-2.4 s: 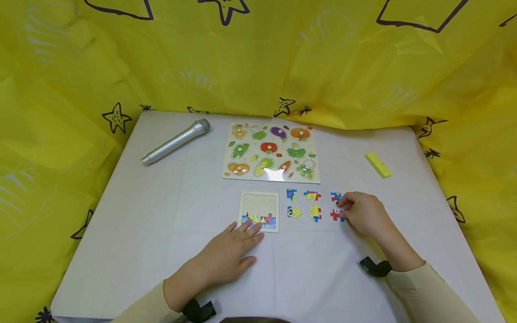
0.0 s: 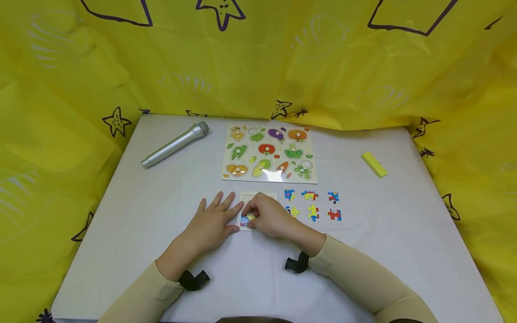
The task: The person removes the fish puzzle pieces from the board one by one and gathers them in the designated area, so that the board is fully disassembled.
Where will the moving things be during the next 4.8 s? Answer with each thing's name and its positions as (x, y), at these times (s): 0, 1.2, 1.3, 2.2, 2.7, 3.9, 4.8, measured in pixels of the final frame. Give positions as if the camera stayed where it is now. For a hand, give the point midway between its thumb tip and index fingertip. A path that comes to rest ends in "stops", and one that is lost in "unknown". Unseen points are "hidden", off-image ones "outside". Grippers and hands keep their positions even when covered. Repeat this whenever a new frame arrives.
light blue corner jigsaw piece: (246, 220) (247, 216) (249, 216) (288, 218) (292, 230) hidden hidden
right hand: (249, 221) (250, 215) (251, 213) (293, 214) (298, 227) (277, 219) (260, 223)

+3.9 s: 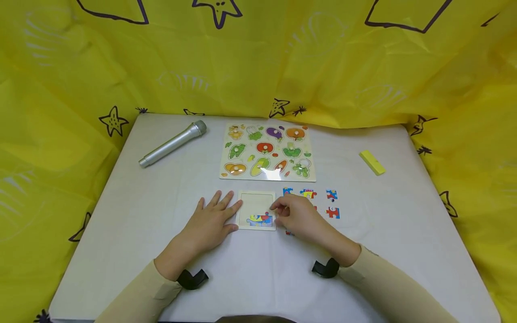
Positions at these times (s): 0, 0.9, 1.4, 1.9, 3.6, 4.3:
yellow and blue edge jigsaw piece: (255, 220) (255, 220) (255, 220) (255, 221) (310, 225) (312, 229)
right hand: (276, 218) (258, 222) (258, 221) (260, 219) (314, 223) (320, 229)

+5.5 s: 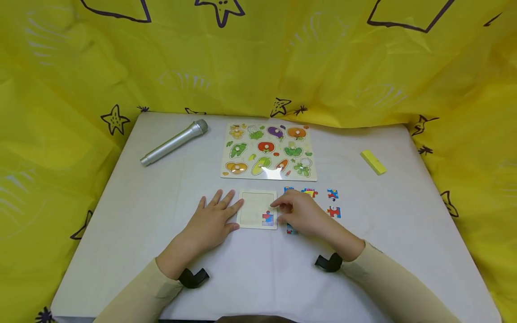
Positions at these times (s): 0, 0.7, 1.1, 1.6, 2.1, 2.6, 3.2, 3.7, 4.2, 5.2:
blue and red corner jigsaw piece: (268, 218) (268, 219) (268, 219) (268, 219) (267, 218) (267, 218) (275, 216) (314, 220) (336, 229) (337, 229)
right hand: (277, 215) (269, 223) (271, 222) (269, 222) (268, 220) (267, 215) (278, 213) (316, 218) (339, 228) (341, 227)

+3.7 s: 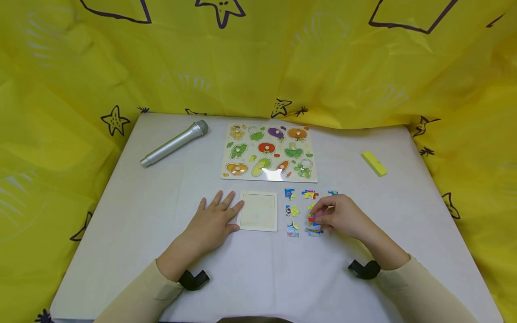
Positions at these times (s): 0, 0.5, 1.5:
blue and red corner jigsaw piece: (315, 222) (336, 231) (338, 230)
right hand: (317, 220) (340, 229) (342, 229)

